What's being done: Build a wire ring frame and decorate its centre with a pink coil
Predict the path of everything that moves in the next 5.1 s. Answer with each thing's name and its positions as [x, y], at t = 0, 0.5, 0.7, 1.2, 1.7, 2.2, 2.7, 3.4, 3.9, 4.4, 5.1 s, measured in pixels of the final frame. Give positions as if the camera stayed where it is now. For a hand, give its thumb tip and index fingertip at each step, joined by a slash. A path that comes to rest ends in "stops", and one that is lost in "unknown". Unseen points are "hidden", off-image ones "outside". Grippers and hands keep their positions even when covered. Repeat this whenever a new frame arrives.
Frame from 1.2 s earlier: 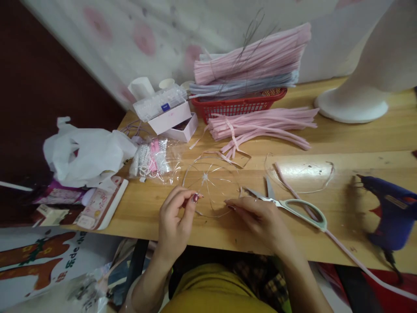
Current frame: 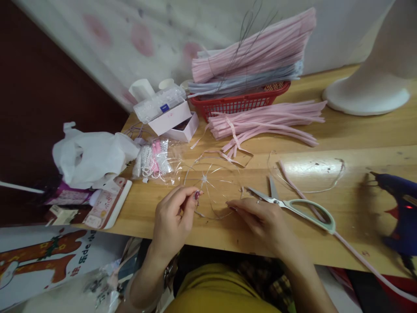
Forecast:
round wire ring frame with spokes: [212, 185] [215, 184] [215, 185] [215, 185] [216, 186] [215, 186] [209, 189] [203, 188] [204, 188] [204, 189] [201, 188]
left hand: [194, 194]/[202, 197] [192, 192]/[201, 195] [192, 193]/[201, 196] [192, 194]/[199, 198] [192, 193]/[197, 200] [189, 195]/[194, 200] [131, 195]/[148, 214] [197, 200]/[204, 200] [196, 200]/[204, 204] [197, 198]/[209, 199] [199, 204]/[205, 197]
right hand: [239, 207]/[227, 207] [241, 207]/[226, 206] [242, 206]/[227, 206] [242, 206]/[228, 205] [242, 206]/[228, 205] [243, 205]/[229, 205] [241, 204]/[232, 201] stops

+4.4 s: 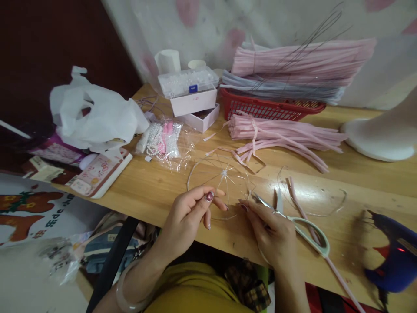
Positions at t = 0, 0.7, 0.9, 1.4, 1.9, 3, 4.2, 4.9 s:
round wire ring frame with spokes: [219, 184] [220, 183] [218, 181] [213, 179] [213, 179] [217, 169] [218, 147] [230, 147]
left hand: [212, 191]/[223, 196] [210, 198]/[219, 193] [206, 203]/[214, 202] [210, 204]/[219, 203] [180, 196]/[185, 193] [179, 167]/[183, 161] [197, 131]/[200, 134] [221, 133]/[225, 130]
right hand: [249, 208]/[238, 203] [251, 208]/[238, 202] [249, 207]/[237, 201] [247, 206]/[237, 199] [249, 205]/[244, 204] [299, 198]/[299, 207] [302, 176]/[296, 162] [305, 178]/[287, 170]

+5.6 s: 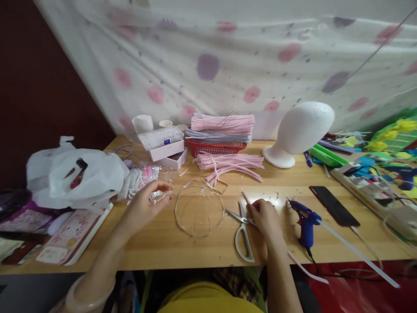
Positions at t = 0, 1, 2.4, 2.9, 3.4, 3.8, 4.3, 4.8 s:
single pink pipe cleaner: [279, 243] [261, 190] [251, 230] [243, 240] [227, 241] [227, 240] [237, 239] [220, 237]
left hand: [172, 197]/[171, 189] [205, 230]/[214, 232] [191, 237]/[199, 247] [205, 238]/[203, 251] [193, 216]/[195, 224] [200, 212]/[200, 222] [198, 232]/[199, 246] [186, 224]/[184, 229]
right hand: [248, 203]/[252, 202] [259, 185]/[258, 189] [206, 237]/[211, 247] unknown

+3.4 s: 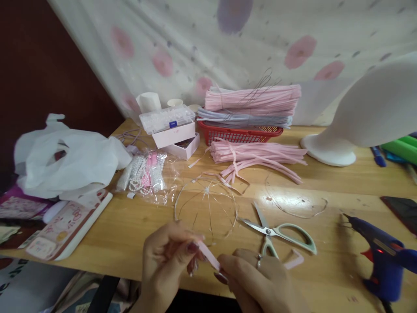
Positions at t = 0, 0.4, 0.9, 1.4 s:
single pink pipe cleaner: [248, 274] [245, 271] [259, 268] [234, 262]
left hand: [195, 243]/[199, 248] [207, 231]/[208, 242] [204, 255]/[204, 278] [184, 249]/[181, 255]
right hand: [223, 264]/[207, 273] [218, 254]/[209, 255] [221, 249]/[217, 257] [215, 263]/[205, 264]

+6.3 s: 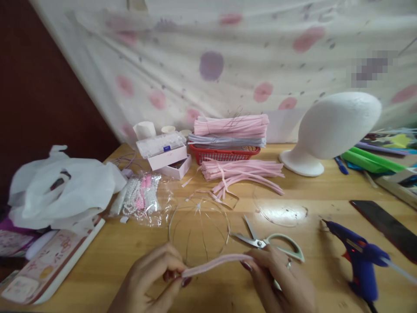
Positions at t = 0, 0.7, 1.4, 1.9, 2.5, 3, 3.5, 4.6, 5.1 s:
single pink pipe cleaner: [237, 257] [218, 273] [186, 285] outside [210, 289] [214, 275] [203, 266] [193, 282] [202, 288]
left hand: [180, 272]/[185, 285] [165, 257]/[158, 275] [168, 241]/[166, 250] [182, 250]/[178, 260] [191, 266]/[193, 268] [201, 272]/[202, 284] [197, 247]/[200, 257] [187, 255]/[182, 269] [185, 265]/[184, 284]
right hand: [248, 260]/[246, 264] [240, 279]/[225, 280] [201, 264]/[197, 243] [257, 246]/[252, 250] [210, 283]/[199, 282] [227, 269]/[216, 279] [210, 268]/[202, 280] [201, 292]/outside [205, 290]/[202, 312]

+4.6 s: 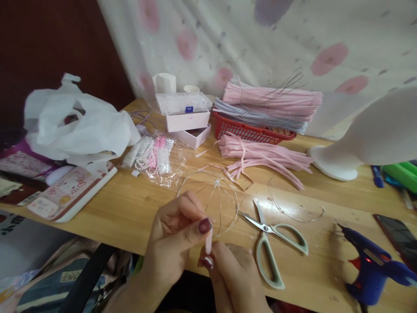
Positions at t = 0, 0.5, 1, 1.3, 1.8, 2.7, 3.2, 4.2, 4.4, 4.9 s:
single pink pipe cleaner: [208, 248] [220, 256] [240, 251] [226, 239] [207, 219] [227, 227] [206, 225] [215, 235] [219, 232] [224, 230]
left hand: [215, 224]/[204, 235] [214, 234]/[205, 249] [205, 249]/[208, 263] [204, 215]/[201, 222] [209, 196]/[204, 202] [211, 226]/[200, 230] [211, 199]/[199, 211] [229, 241]/[231, 234] [228, 230]/[234, 232] [222, 224]/[226, 231]
right hand: [210, 256]/[202, 272] [219, 258]/[210, 272] [251, 247]/[243, 259] [234, 245]/[225, 256] [210, 228]/[203, 241] [238, 227]/[232, 240] [203, 234]/[197, 248] [232, 226]/[232, 242] [234, 224]/[234, 240] [236, 223]/[229, 235]

